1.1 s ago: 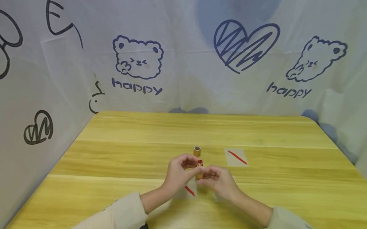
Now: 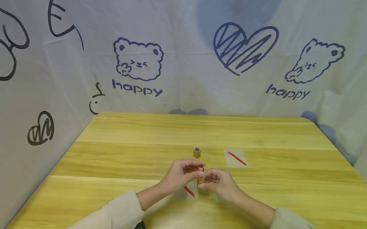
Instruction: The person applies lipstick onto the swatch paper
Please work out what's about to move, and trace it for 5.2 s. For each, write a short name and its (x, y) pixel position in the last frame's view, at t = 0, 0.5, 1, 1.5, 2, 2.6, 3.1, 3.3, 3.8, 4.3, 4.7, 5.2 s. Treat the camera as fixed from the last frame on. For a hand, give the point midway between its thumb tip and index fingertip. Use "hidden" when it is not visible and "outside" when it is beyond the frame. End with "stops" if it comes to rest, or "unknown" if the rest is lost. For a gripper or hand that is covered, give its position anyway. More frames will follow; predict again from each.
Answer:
gold lipstick tube: (201, 177) (201, 177) (211, 168) (211, 168) (212, 168) (212, 167) (212, 167) (212, 167) (215, 170) (214, 173) stops
gold lipstick cap: (197, 152) (197, 152) (197, 152) (197, 152) (197, 152) (195, 153) (196, 154) (195, 156) (198, 165) (196, 172) (197, 174) (197, 175)
left hand: (202, 167) (203, 168) (193, 153) (197, 150) (197, 152) (196, 153) (197, 156) (197, 157) (199, 165) (196, 171) stops
right hand: (198, 179) (199, 179) (206, 171) (207, 170) (208, 171) (208, 170) (208, 169) (208, 169) (211, 171) (213, 174) (213, 174) (215, 169)

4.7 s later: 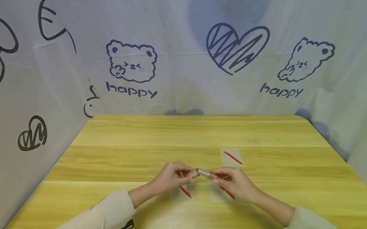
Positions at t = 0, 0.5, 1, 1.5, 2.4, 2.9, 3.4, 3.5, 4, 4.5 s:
gold lipstick tube: (209, 175) (210, 173) (212, 174) (211, 174) (203, 172) (200, 172) (198, 162) (197, 161) (195, 155) hidden
gold lipstick cap: (192, 174) (192, 175) (195, 175) (197, 172) (197, 163) (198, 159) (197, 151) (197, 150) (195, 146) hidden
left hand: (192, 174) (192, 174) (195, 174) (195, 169) (193, 157) (196, 152) (195, 146) (195, 145) (194, 142) unknown
right hand: (209, 174) (210, 169) (210, 170) (208, 170) (202, 172) (198, 170) (196, 161) (196, 159) (193, 153) unknown

